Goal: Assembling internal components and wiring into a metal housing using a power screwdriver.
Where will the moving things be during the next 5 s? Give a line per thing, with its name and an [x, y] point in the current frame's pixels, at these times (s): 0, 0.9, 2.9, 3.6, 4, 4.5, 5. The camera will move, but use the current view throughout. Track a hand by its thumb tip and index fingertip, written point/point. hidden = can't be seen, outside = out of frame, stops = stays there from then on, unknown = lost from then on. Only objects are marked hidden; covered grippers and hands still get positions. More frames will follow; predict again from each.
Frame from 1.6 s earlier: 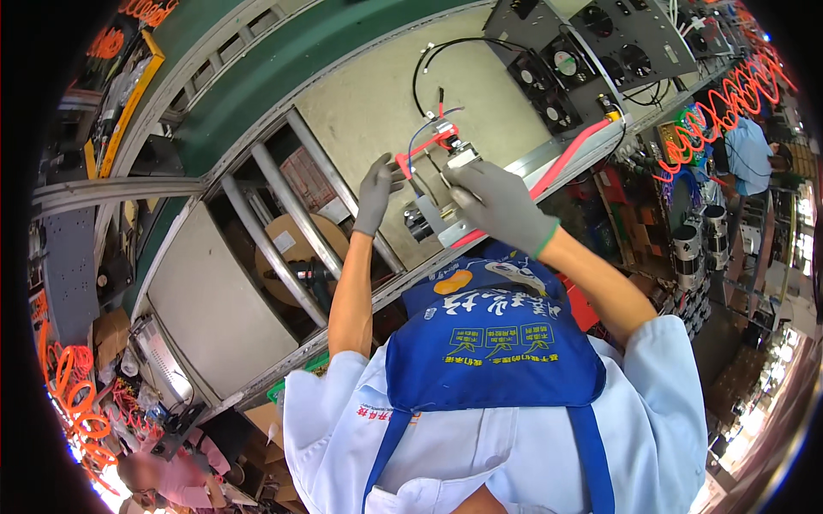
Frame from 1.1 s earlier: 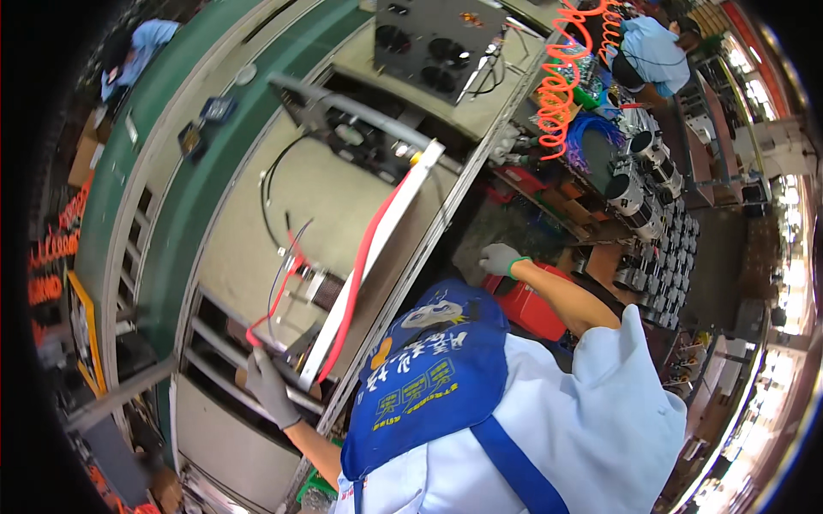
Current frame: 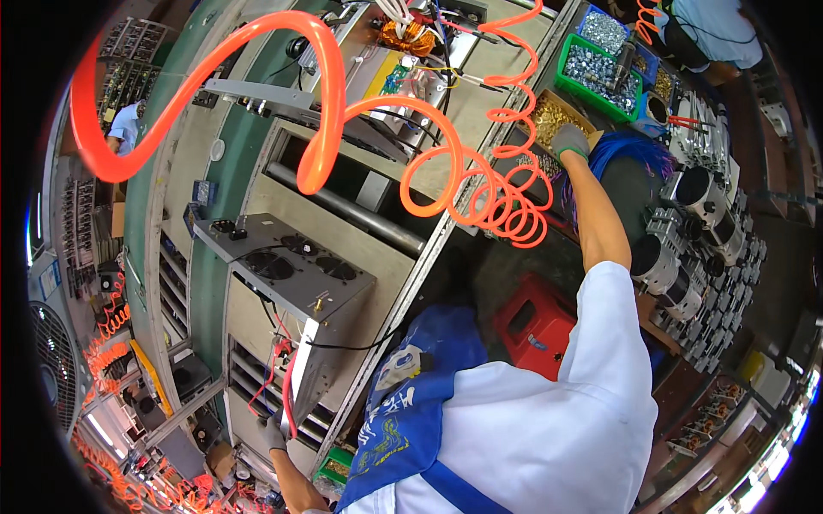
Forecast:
grey metal housing with fans: [315, 328] [309, 330] [287, 384] [289, 391] [288, 395] [287, 392] [293, 406]
left hand: [270, 416]/[268, 414] [271, 418]/[270, 417] [269, 385]/[278, 379] [268, 391]/[276, 383] [268, 393]/[276, 385] [267, 390]/[275, 382] [266, 394]/[276, 389]
right hand: [559, 134]/[562, 134] [547, 111]/[552, 112] [298, 404]/[302, 395] [292, 406]/[302, 390] [292, 406]/[300, 394] stops

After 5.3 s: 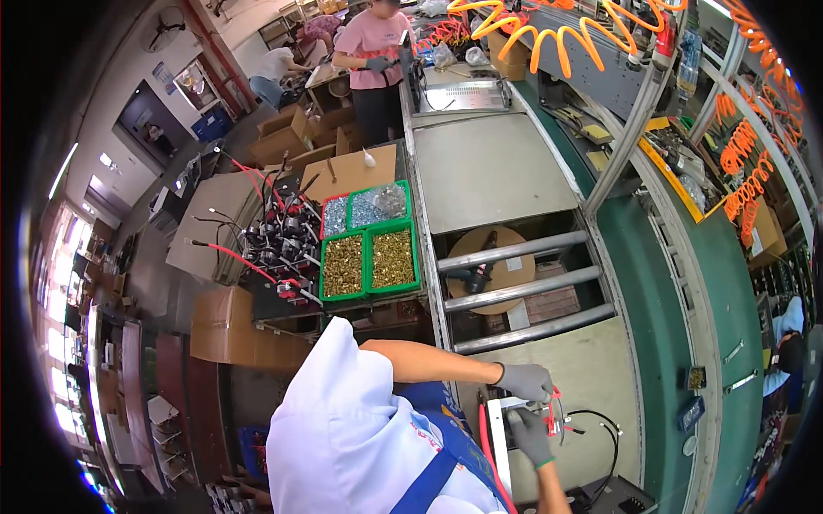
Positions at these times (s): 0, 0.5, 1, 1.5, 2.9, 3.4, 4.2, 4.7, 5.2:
silver socket wrench: [742, 382] [742, 382] [732, 426] [531, 492] [560, 445] [565, 414] [539, 444] [570, 431] [565, 411]
left hand: [547, 400]/[538, 401] [548, 390]/[539, 387] [545, 384]/[538, 383] [549, 391]/[535, 400] [538, 400]/[527, 401] stops
right hand: [517, 416]/[516, 413] [719, 392]/[738, 377] [739, 430]/[742, 420] [541, 471]/[525, 467] [550, 433]/[535, 438] [575, 403]/[556, 409] [525, 428]/[538, 427] [591, 416]/[568, 408] [576, 399]/[566, 404]

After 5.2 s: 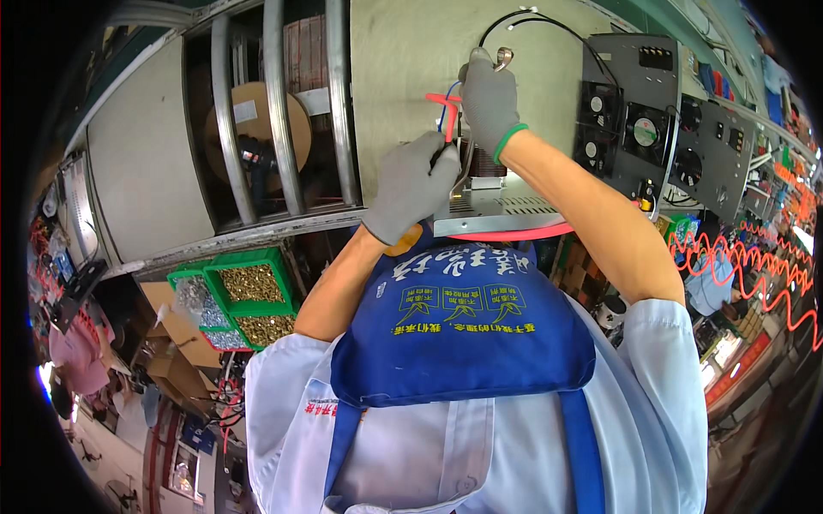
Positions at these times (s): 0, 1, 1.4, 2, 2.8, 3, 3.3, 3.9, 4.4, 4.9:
grey metal housing with fans: [538, 208] [550, 205] [548, 204] [542, 205] [564, 197] [561, 199] [557, 196] [521, 194] [489, 176] [489, 176]
thick red cable: [540, 233] [540, 233] [540, 233] [540, 233] [540, 233] [540, 233] [540, 233] [523, 237] [504, 163] [496, 164]
silver socket wrench: [481, 116] [498, 132] [485, 112] [493, 108] hidden hidden hidden hidden hidden hidden
left hand: [451, 151]/[443, 153] [446, 137]/[444, 144] [454, 147]/[442, 146] [460, 165]/[450, 156] [445, 136]/[439, 154] [439, 128]/[438, 153] [443, 125]/[436, 143] [317, 176]/[316, 168] [185, 302]/[183, 300] [185, 280]/[187, 279]
right hand: [462, 70]/[464, 84] [488, 43]/[481, 75] [484, 45]/[479, 63] [476, 76]/[484, 66] unknown

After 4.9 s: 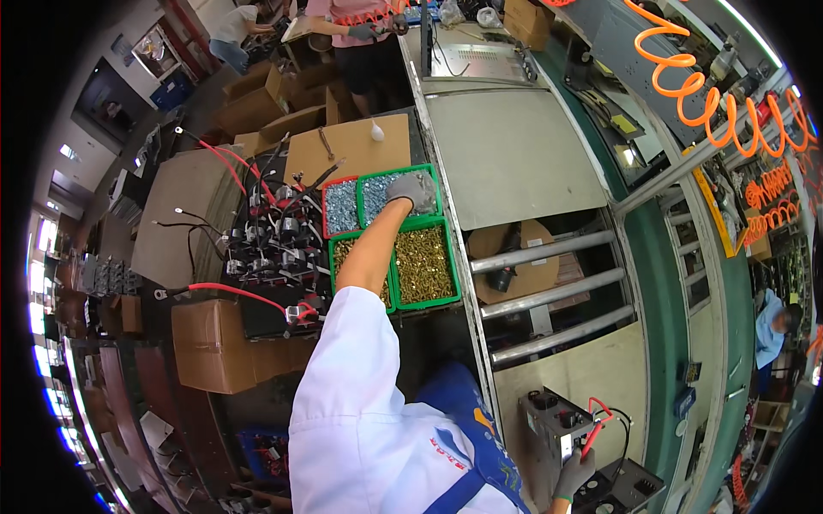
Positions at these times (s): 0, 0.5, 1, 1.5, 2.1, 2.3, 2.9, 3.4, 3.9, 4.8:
grey metal housing with fans: [557, 443] [557, 443] [557, 443] [557, 443] [557, 443] [557, 443] [557, 443] [554, 496] [552, 494] [550, 482]
thick red cable: [588, 445] [587, 447] [584, 451] [590, 488] [592, 502] [592, 500] [597, 498] [592, 487] [567, 462] [578, 490]
small silver bolt: hidden hidden hidden [578, 395] [598, 428] [594, 429] hidden hidden hidden hidden
left hand: [426, 187]/[419, 186] [432, 192]/[421, 186] [427, 182]/[417, 179] [573, 398]/[580, 388] [592, 432]/[596, 424] [590, 433]/[592, 428] [582, 441]/[586, 435] [591, 415]/[595, 406] [591, 410]/[596, 407] [569, 434]/[567, 428]
right hand: [580, 450]/[579, 453] [578, 450]/[578, 453] [577, 451]/[578, 450] [598, 452]/[594, 448] [592, 462]/[587, 458] [587, 462]/[583, 460] [593, 452]/[584, 449] [568, 450]/[564, 457] [562, 441]/[552, 455] [524, 512]/[525, 511]

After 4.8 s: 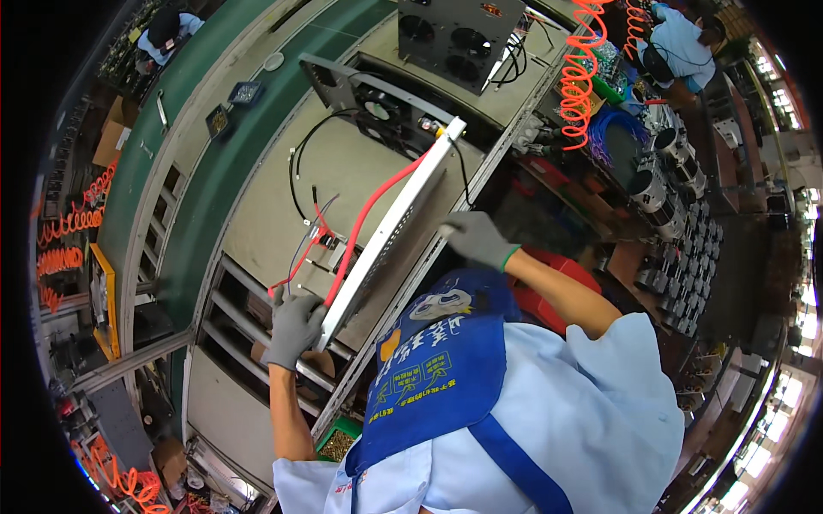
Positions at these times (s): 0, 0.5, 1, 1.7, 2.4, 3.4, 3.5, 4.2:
grey metal housing with fans: [392, 225] [371, 249] [381, 243] [413, 213] [430, 219] [433, 210] [433, 209] [449, 189]
thick red cable: [363, 216] [338, 247] [349, 231] [356, 221] [358, 222] [357, 224] [356, 223] [373, 202]
pneumatic screwdriver with green collar: [534, 134] [525, 151] [554, 141] [362, 309] [326, 367] [301, 383] [307, 378] [291, 325]
left hand: [320, 308]/[320, 306] [317, 339]/[309, 328] [308, 335]/[304, 333] [316, 311]/[325, 307] [328, 312]/[338, 309] [337, 305]/[328, 303] [339, 302]/[331, 302] [356, 281]/[364, 270]
right hand: [442, 233]/[444, 220] [517, 162]/[519, 155] [546, 144]/[548, 139] [348, 313]/[348, 278] [332, 351]/[337, 335] [303, 351]/[296, 349] [306, 348]/[299, 344] [287, 333]/[279, 318]

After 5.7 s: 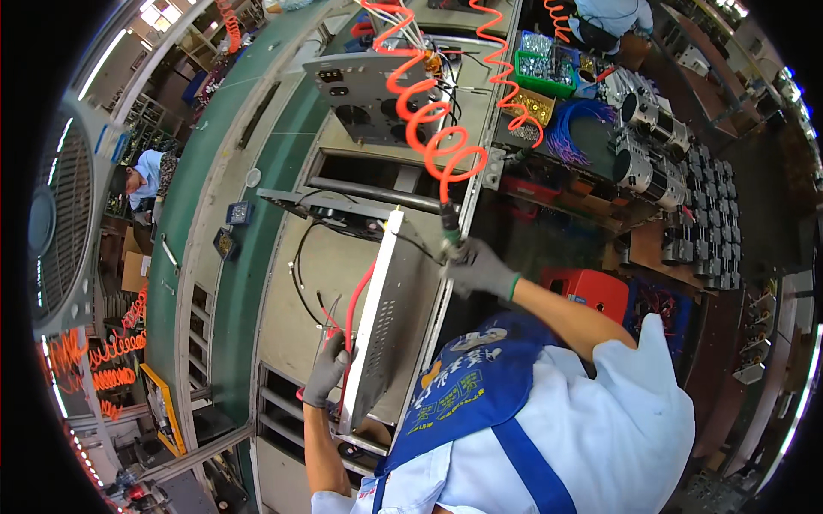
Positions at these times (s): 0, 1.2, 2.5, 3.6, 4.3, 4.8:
grey metal housing with fans: [386, 315] [407, 308] hidden hidden hidden [771, 382]
pneumatic screwdriver with green collar: [451, 247] [506, 177] hidden hidden hidden hidden
metal panel with copper coil and white wires: hidden hidden [764, 314] [764, 314] [755, 356] [745, 388]
left hand: [357, 351]/[351, 332] [357, 339]/[352, 328] [648, 420]/[644, 409] [731, 377]/[728, 373] [739, 368]/[739, 363] [739, 384]/[738, 383]
right hand: [446, 274]/[446, 263] [541, 339]/[552, 340] [644, 471]/[652, 479] [652, 466]/[649, 466] [720, 403]/[717, 404] [714, 399]/[715, 401]

